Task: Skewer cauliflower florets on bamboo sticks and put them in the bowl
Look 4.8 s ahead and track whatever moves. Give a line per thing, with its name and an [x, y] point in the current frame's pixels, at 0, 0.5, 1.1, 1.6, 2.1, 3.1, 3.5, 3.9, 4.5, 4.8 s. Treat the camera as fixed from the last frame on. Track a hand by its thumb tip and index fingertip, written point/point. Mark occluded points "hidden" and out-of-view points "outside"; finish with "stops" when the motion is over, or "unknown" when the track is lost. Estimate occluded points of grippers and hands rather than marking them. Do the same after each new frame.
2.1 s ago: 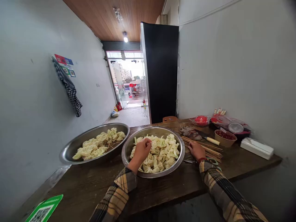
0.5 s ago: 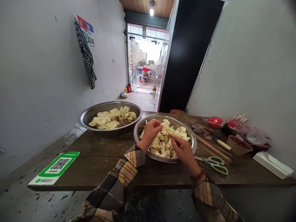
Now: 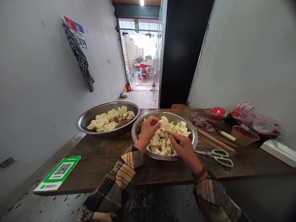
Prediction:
bamboo skewer: [169, 133] [169, 133] [171, 132] [178, 140] [173, 136] [175, 131] [175, 131] [175, 129] [168, 134] [168, 135]
cauliflower floret: [160, 123] [160, 123] [162, 124] [170, 125] [167, 129] [173, 127] [172, 128] [173, 126] [166, 131] [165, 132]
cauliflower floret: hidden hidden hidden hidden hidden hidden [157, 137] [158, 126] [155, 123] [157, 124]
left hand: [162, 124]/[159, 122] [161, 124]/[160, 123] [164, 125]/[163, 125] [171, 128]/[169, 126] [169, 125]/[168, 129] [156, 135]/[154, 137] [157, 138]/[154, 139] [161, 127]/[157, 127] [158, 125]/[157, 122] [160, 127]/[160, 122]
right hand: [170, 137]/[166, 132] [170, 136]/[166, 131] [172, 135]/[167, 131] [174, 130]/[170, 131] [171, 134]/[168, 132] [176, 131]/[171, 130] [175, 131]/[171, 131] [176, 130]/[172, 131] [168, 135]/[165, 137] [169, 135]/[165, 139]

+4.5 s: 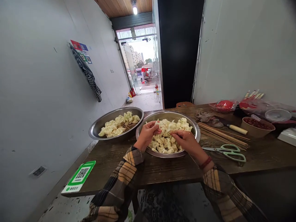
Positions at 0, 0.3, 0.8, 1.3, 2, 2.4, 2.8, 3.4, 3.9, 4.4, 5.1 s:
bamboo skewer: [172, 134] [171, 134] [170, 136] [170, 134] [173, 133] [175, 132] [175, 132] [174, 133] [176, 128] [168, 135] [167, 135]
cauliflower floret: [169, 131] [168, 132] [168, 133] [168, 132] [171, 129] [172, 128] [173, 129] [172, 129] [174, 125] [166, 133] [165, 134]
cauliflower floret: [158, 125] [160, 125] [157, 128] [158, 125] [165, 132] [166, 131] [166, 131] [165, 131] [157, 128] [154, 128] [153, 127]
left hand: [160, 125]/[160, 123] [162, 128]/[163, 123] [162, 128]/[161, 127] [160, 126]/[161, 122] [170, 137]/[169, 127] [170, 135]/[170, 126] [170, 135]/[170, 134] [170, 134]/[167, 132] [162, 127]/[160, 127] [156, 125]/[154, 124] [157, 124]/[154, 124]
right hand: [171, 135]/[169, 137] [172, 135]/[170, 139] [170, 137]/[168, 140] [172, 135]/[169, 137] [172, 134]/[171, 134] [173, 133]/[173, 135] [174, 132]/[173, 135] [172, 134]/[173, 138] [178, 130]/[174, 129] [171, 138]/[169, 140] [171, 139]/[168, 141]

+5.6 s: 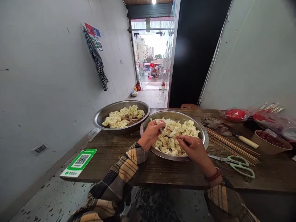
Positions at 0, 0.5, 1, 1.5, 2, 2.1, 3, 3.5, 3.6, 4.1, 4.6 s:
cauliflower floret: [162, 124] [161, 123] [160, 122] [161, 123] [163, 123] [163, 123] [167, 128] stops
left hand: [167, 124]/[164, 123] [165, 122]/[162, 122] [166, 123]/[163, 123] [168, 125]/[164, 125] [170, 125]/[166, 125] [170, 125]/[166, 126] [171, 125]/[171, 126] [171, 127]/[168, 128] stops
right hand: [179, 140]/[175, 140] [178, 140]/[175, 142] [179, 140]/[176, 143] [179, 140]/[178, 145] [180, 140]/[179, 146] [179, 140]/[180, 147] [177, 139]/[177, 143] [177, 139]/[176, 140] [177, 139]/[175, 141] [176, 138]/[176, 145] [177, 138]/[174, 139]

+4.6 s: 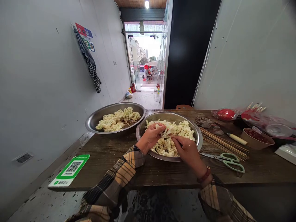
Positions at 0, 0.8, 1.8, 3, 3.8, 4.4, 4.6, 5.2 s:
bamboo skewer: [171, 137] [172, 136] [182, 132] [175, 134] [169, 138] stops
cauliflower floret: [170, 134] [170, 134] [181, 129] [174, 132] [168, 136] stops
cauliflower floret: [164, 129] [166, 131] [178, 124] [171, 129] [166, 132] stops
left hand: [166, 127]/[163, 128] [169, 129]/[166, 130] [170, 132]/[170, 132] [162, 125]/[160, 124] [162, 125]/[159, 124] [161, 125]/[158, 124] [161, 125]/[159, 124] [163, 126]/[162, 126]
right hand: [173, 139]/[170, 140] [172, 136]/[171, 142] [185, 132]/[180, 134] [178, 135]/[175, 140] [171, 139]/[174, 148] [171, 140]/[172, 147] [171, 140]/[173, 148] [172, 140]/[175, 149]

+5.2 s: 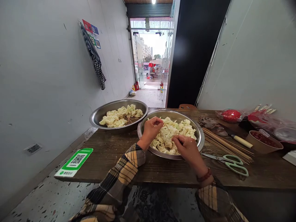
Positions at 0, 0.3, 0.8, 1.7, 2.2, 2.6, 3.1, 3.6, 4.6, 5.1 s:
bamboo skewer: [173, 136] [173, 136] [174, 136] [171, 134] [172, 135] [174, 134] [184, 130] [184, 131] [177, 132] [169, 137]
cauliflower floret: [171, 134] [173, 134] [172, 134] [170, 132] [171, 133] [173, 131] [183, 127] [183, 128] [176, 130] [168, 135]
cauliflower floret: [169, 131] [171, 131] [171, 131] [168, 129] [170, 130] [170, 129] [181, 124] [181, 124] [173, 127] [166, 132]
cauliflower floret: [164, 124] [167, 126] [168, 126] [166, 125] [168, 127] [166, 125] [179, 121] [179, 121] [170, 124] [164, 128]
cauliflower floret: hidden hidden hidden hidden hidden hidden hidden [172, 143] [162, 124] [158, 121]
left hand: [165, 124]/[164, 123] [167, 127]/[167, 127] [167, 122]/[168, 126] [167, 124]/[165, 127] [170, 125]/[167, 129] [165, 120]/[166, 123] [169, 138]/[171, 139] [171, 147]/[173, 146] [163, 121]/[161, 119] [158, 120]/[157, 118]
right hand: [173, 138]/[176, 147] [174, 137]/[177, 146] [175, 136]/[173, 142] [174, 138]/[169, 136] [174, 138]/[169, 136] [176, 136]/[171, 136] [185, 132]/[180, 132] [186, 132]/[180, 131] [181, 134]/[175, 134] [173, 138]/[170, 142]

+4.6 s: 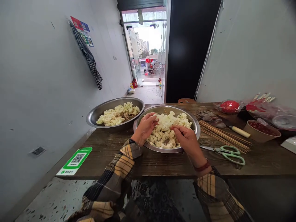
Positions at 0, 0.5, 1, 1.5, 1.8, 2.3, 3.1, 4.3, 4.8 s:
bamboo skewer: [171, 126] [164, 132] [165, 130] stops
cauliflower floret: [170, 125] [163, 130] [164, 129] stops
cauliflower floret: [167, 122] [160, 127] [161, 126] [161, 125] [160, 125] [161, 126] stops
cauliflower floret: [164, 119] [158, 123] [159, 123] [158, 122] [157, 122] [159, 123] [159, 123] stops
cauliflower floret: [156, 119] [152, 116] [153, 118] [153, 117] [149, 117] [155, 117] [156, 115] [160, 116] [158, 118]
left hand: [157, 117]/[155, 114] [151, 116]/[151, 114] [157, 119]/[155, 117] [156, 119]/[155, 119] [152, 117]/[149, 116] [154, 117]/[151, 116] [154, 117]/[152, 117] [158, 117]/[160, 118] [161, 122]/[163, 124]
right hand: [174, 128]/[169, 129] [167, 133]/[165, 137] [168, 133]/[164, 134] [168, 132]/[164, 135] [168, 133]/[164, 134] [167, 133]/[164, 136] [167, 133]/[164, 135] [169, 131]/[165, 133] [168, 132]/[164, 136]

